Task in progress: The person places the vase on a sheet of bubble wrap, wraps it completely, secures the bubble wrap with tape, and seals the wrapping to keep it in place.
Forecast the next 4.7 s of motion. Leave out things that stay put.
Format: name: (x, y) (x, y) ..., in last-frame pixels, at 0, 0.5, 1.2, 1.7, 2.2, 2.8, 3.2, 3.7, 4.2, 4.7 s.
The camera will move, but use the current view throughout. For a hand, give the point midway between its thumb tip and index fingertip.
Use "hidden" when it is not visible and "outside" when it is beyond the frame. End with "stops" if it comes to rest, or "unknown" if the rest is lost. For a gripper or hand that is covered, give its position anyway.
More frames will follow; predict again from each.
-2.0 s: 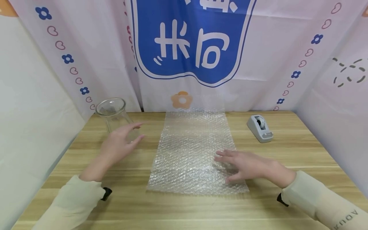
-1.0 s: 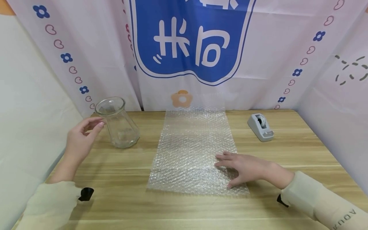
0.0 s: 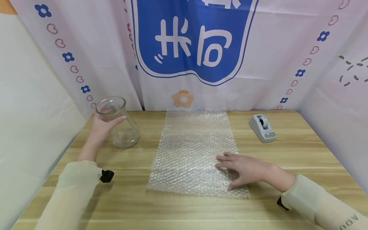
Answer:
clear glass vase: (119, 122) (119, 122) (122, 121) (124, 120) (130, 121) (140, 125) (146, 128) (154, 131) (163, 134) (171, 139)
left hand: (110, 109) (112, 108) (116, 108) (117, 107) (123, 108) (131, 112) (136, 115) (144, 117) (151, 120) (156, 124)

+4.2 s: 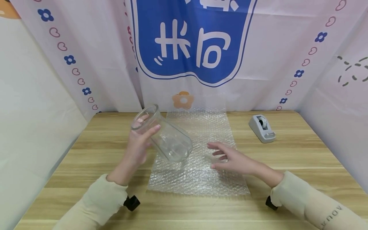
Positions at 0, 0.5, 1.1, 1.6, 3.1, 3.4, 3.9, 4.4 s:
clear glass vase: (163, 135) (171, 140) (182, 145) (186, 148) (202, 154) (201, 155) (202, 158) (201, 160)
left hand: (151, 121) (156, 124) (163, 127) (165, 127) (172, 144) (170, 147) (170, 151) (170, 154)
right hand: (204, 153) (197, 150) (196, 153) (197, 154) (215, 152) (215, 152) (217, 152) (215, 155)

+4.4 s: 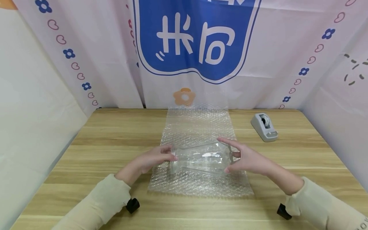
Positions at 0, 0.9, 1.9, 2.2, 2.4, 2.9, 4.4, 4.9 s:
bubble wrap sheet: (200, 151) (200, 151) (200, 151) (200, 151) (200, 151) (200, 151) (198, 144) (198, 142)
left hand: (171, 152) (172, 152) (191, 154) (193, 156) (193, 154) (193, 154) (189, 163) (188, 155)
right hand: (216, 154) (216, 156) (216, 158) (214, 160) (212, 169) (216, 179) (211, 156) (211, 155)

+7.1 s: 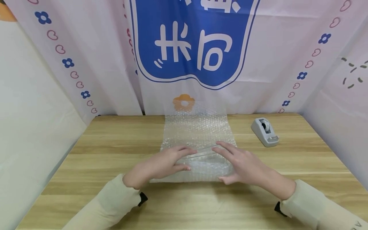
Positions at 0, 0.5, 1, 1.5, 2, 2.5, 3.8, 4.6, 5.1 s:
clear glass vase: (202, 164) (202, 164) (202, 163) (202, 162) (202, 161) (202, 159) (200, 155) stops
left hand: (190, 160) (190, 160) (189, 157) (190, 157) (195, 155) (195, 150) (193, 144) stops
right hand: (210, 163) (210, 163) (209, 159) (209, 157) (208, 154) (207, 151) (202, 155) stops

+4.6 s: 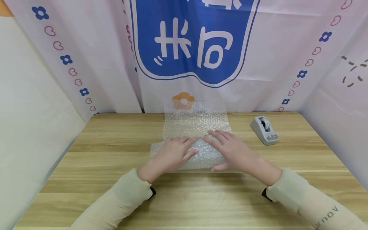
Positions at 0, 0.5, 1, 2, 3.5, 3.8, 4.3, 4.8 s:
left hand: (194, 144) (193, 142) (192, 139) (199, 142) (200, 150) stops
right hand: (202, 154) (201, 151) (200, 149) (204, 148) (206, 153) (206, 152) (206, 151) (208, 146)

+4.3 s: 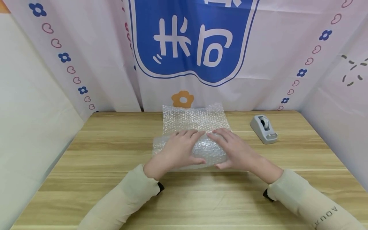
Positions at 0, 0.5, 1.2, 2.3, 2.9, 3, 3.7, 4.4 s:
left hand: (200, 146) (198, 148) (196, 146) (195, 148) (194, 147) (193, 146) (190, 147) (189, 148)

